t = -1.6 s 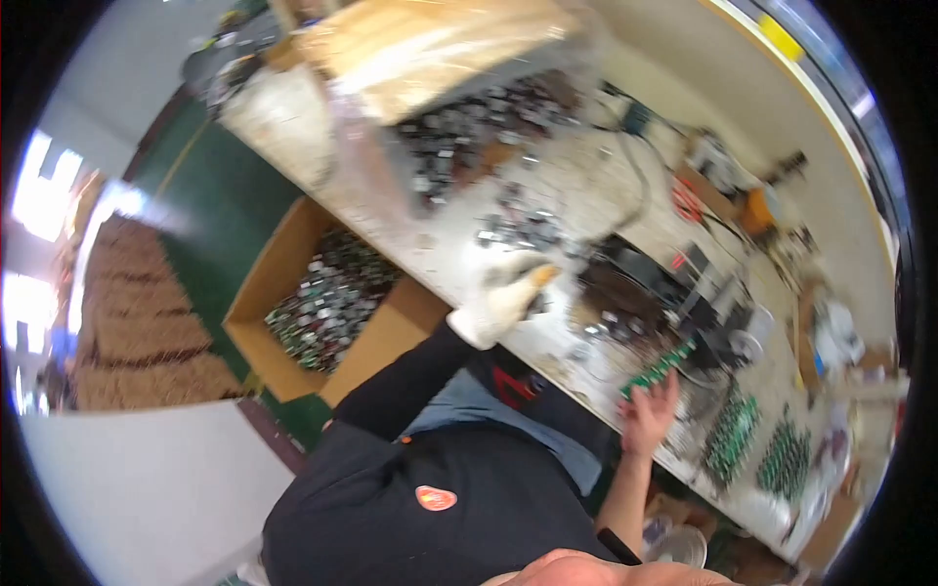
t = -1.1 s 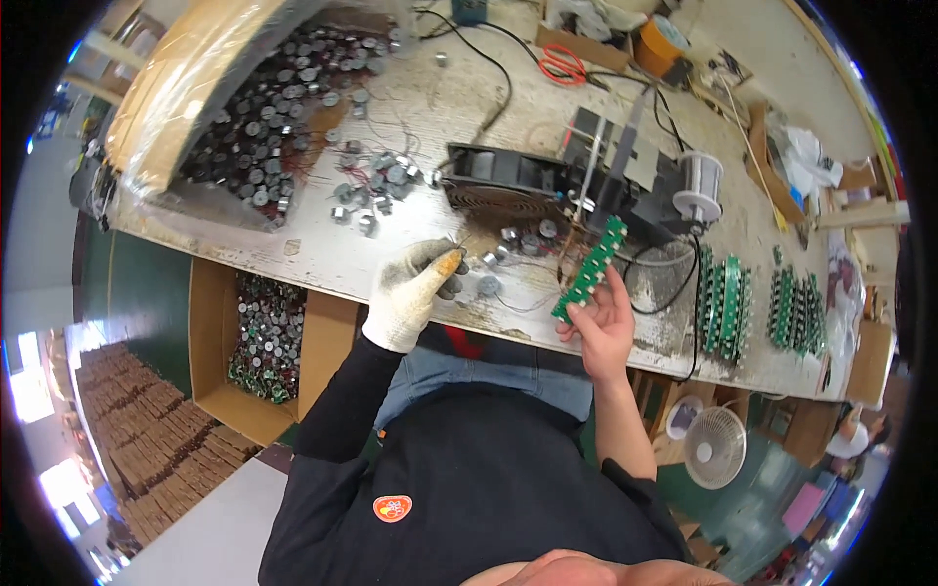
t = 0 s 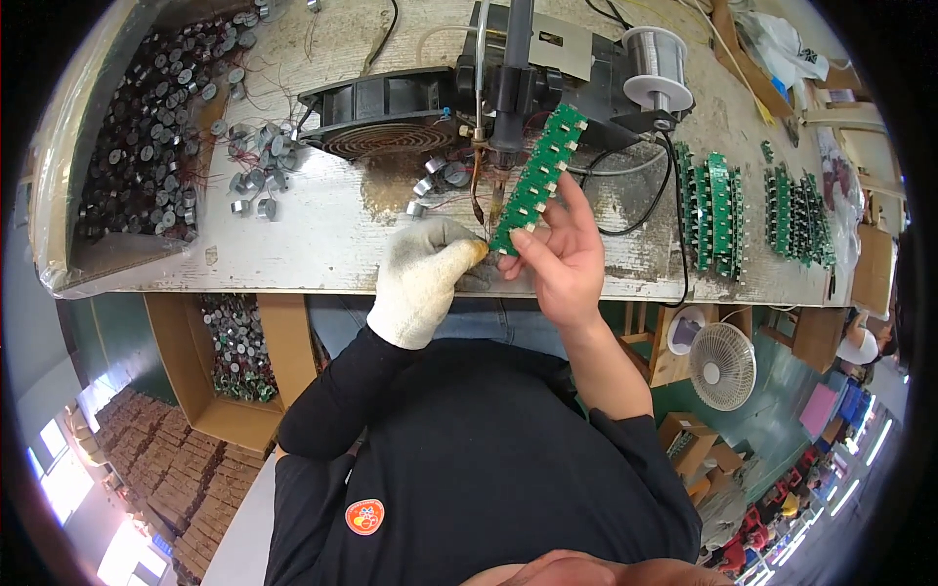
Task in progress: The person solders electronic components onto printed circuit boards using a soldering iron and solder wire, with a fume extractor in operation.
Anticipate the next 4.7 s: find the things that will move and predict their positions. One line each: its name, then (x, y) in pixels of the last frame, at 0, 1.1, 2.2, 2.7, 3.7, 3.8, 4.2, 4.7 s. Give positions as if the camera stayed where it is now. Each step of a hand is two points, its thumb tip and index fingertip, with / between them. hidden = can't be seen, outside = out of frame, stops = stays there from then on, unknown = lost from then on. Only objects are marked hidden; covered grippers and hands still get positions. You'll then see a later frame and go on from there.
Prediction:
green circuit board strip: (539, 180) (540, 179) (537, 180) (537, 182) (536, 221) (542, 250) (537, 364) (579, 317)
small round silver component with wires: hidden hidden hidden hidden (416, 253) (443, 251) hidden hidden
left hand: (475, 245)/(483, 257) (448, 236)/(460, 235) (469, 238)/(476, 240) (470, 237)/(477, 242) (475, 286)/(465, 267) (478, 332)/(459, 283) (529, 347)/(537, 330) (625, 343)/(629, 302)
right hand: (520, 240)/(554, 168) (521, 236)/(555, 167) (517, 240)/(552, 170) (519, 240)/(554, 172) (528, 273)/(550, 206) (537, 300)/(554, 233) (543, 409)/(571, 362) (655, 294)/(647, 299)

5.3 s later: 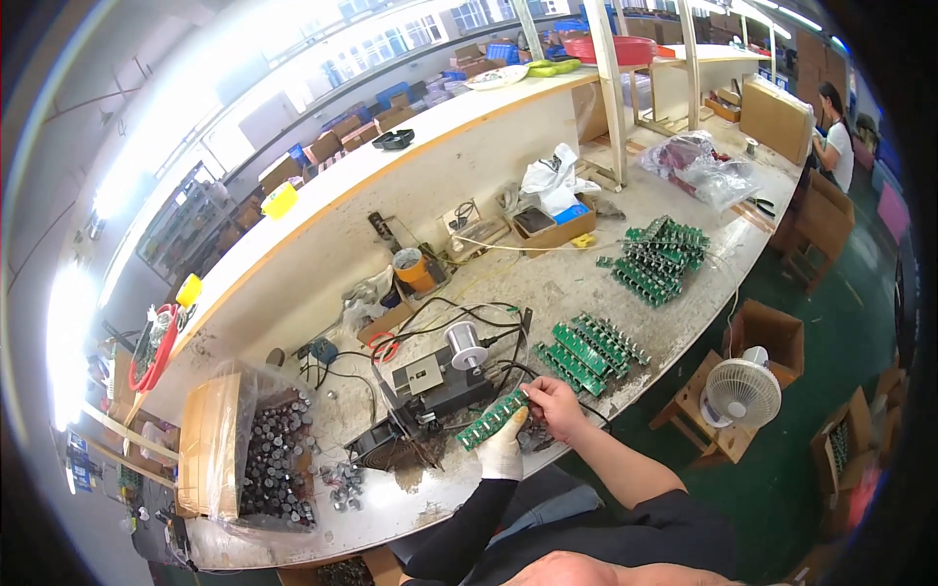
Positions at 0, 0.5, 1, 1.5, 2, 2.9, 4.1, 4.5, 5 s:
green circuit board strip: (492, 418) (494, 408) (506, 394) (503, 400) (536, 387) (520, 385) outside hidden hidden
white paper tissue: hidden hidden hidden hidden hidden hidden hidden (543, 173) (562, 168)
left hand: (520, 412)/(515, 405) (516, 406)/(517, 397) (511, 399)/(517, 385) (517, 409)/(516, 396) (538, 397)/(525, 383) (500, 401)/(505, 392) outside (339, 575)/(334, 580) outside
right hand: (525, 386)/(528, 395) (544, 369)/(521, 391) (521, 380)/(522, 386) (524, 387)/(517, 386) (546, 373)/(536, 375) (516, 385)/(515, 379) (566, 471)/(576, 466) (573, 457)/(584, 465) (571, 196)/(577, 189)

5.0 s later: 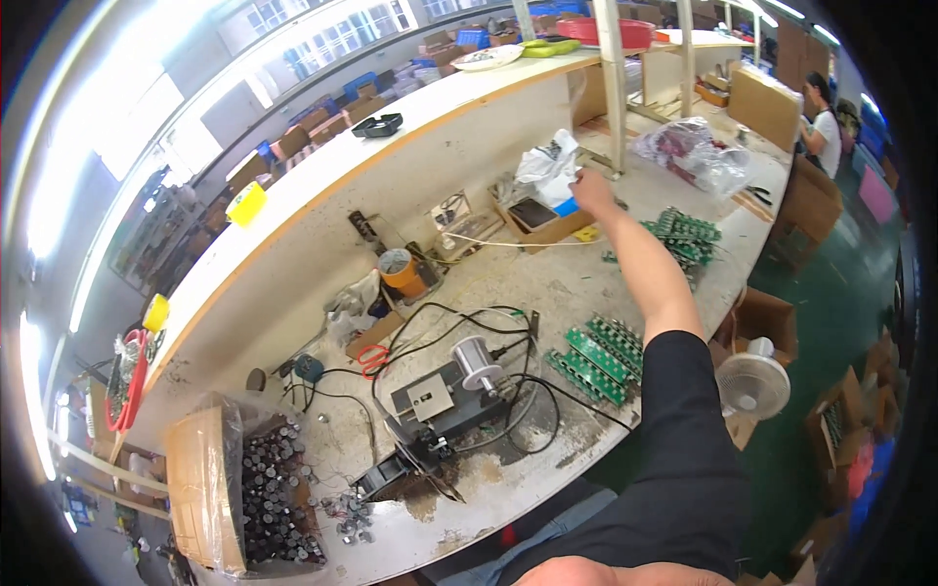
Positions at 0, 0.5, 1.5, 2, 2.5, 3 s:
white paper tissue: (561, 155) (563, 148) outside outside outside outside
left hand: outside outside outside/(452, 573) outside outside outside
right hand: (570, 186)/(576, 177) (564, 172)/(563, 172) (516, 565)/(503, 564) (535, 543)/(533, 533) (508, 579)/(490, 571) outside

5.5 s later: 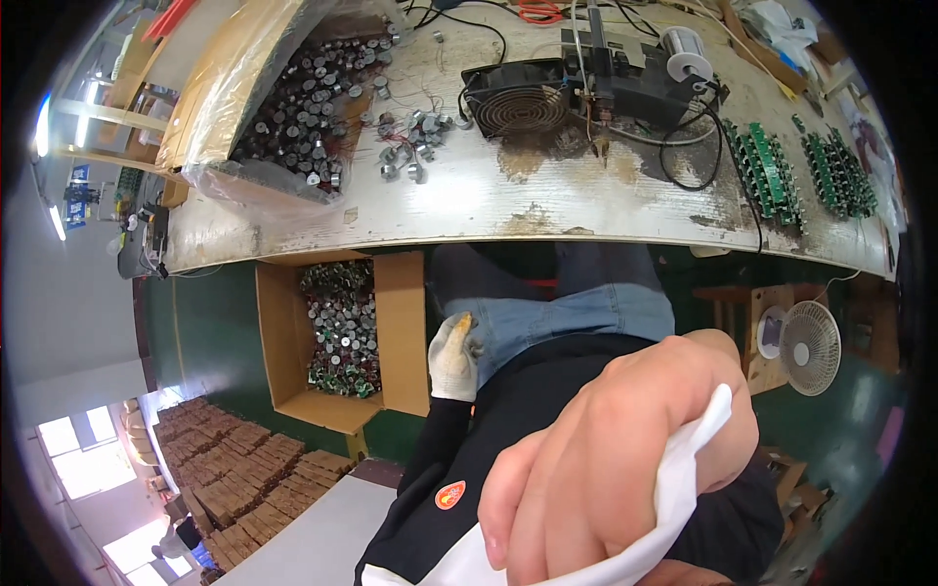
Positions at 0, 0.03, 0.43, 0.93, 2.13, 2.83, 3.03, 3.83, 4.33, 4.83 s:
white paper tissue: (667, 505) (668, 506) (685, 471) (475, 332) (679, 476) (789, 488) (787, 500) (763, 503) (723, 488) (694, 408)
left hand: (460, 320)/(466, 315) (461, 320)/(467, 315) (464, 319)/(471, 313) (485, 319)/(490, 314) (490, 317)/(495, 313) (489, 319)/(493, 315) (485, 319)/(491, 315) (487, 319)/(493, 317) (488, 322)/(493, 316) (495, 320)/(498, 317)
right hand: (619, 503)/(559, 531) (622, 505)/(561, 532) (619, 498)/(570, 522) (525, 282)/(488, 284) (723, 559)/(720, 577) (729, 528)/(740, 537) (717, 519)/(729, 522) (763, 549)/(766, 573) (746, 514)/(763, 546) (732, 433)/(702, 449)

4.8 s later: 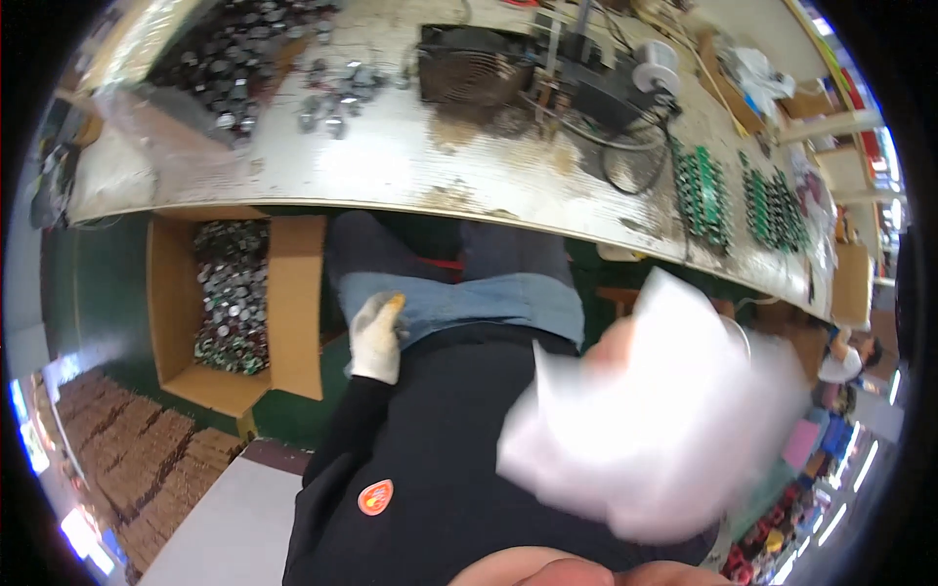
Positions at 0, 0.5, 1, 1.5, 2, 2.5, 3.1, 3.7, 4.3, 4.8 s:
white paper tissue: (652, 418) (430, 270) (435, 270) (679, 485) (711, 521) (806, 500) (750, 478) (688, 486) (682, 470) (575, 458)
right hand: (695, 443)/(663, 459) (473, 240)/(427, 222) (494, 254)/(468, 218) (698, 576)/outside (726, 528)/(731, 544) (733, 504)/(726, 513) (734, 490)/(705, 504) (742, 516)/(709, 523) (714, 485)/(678, 491) (665, 526)/(617, 524)

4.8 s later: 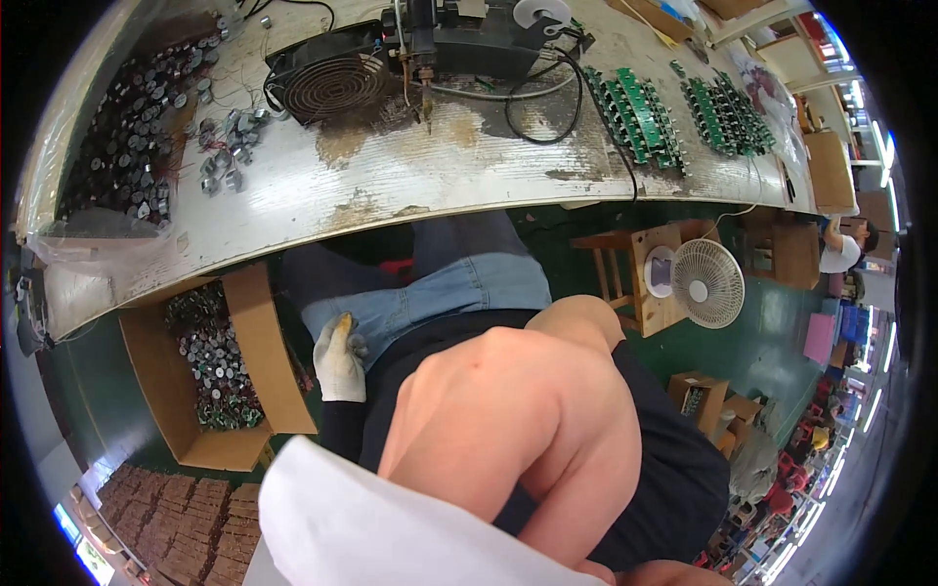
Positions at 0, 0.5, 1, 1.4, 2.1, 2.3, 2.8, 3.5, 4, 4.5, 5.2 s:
white paper tissue: (381, 535) (471, 537) (539, 535) (539, 499) outside outside (391, 326) (352, 489) (499, 523) (702, 511) (649, 572)
left hand: (344, 318)/(349, 312) (345, 319)/(351, 315) (346, 320)/(353, 315) (353, 316)/(358, 312) (351, 316)/(358, 310) (351, 316)/(357, 310) (355, 310)/(363, 308) (354, 318)/(362, 314) (351, 316)/(355, 315) (351, 320)/(359, 315) (364, 314)/(370, 311)
right hand: outside outside/(515, 581) outside outside/(594, 566) outside outside (407, 389)/(364, 302) (396, 451)/(356, 470) outside (681, 576)/outside outside

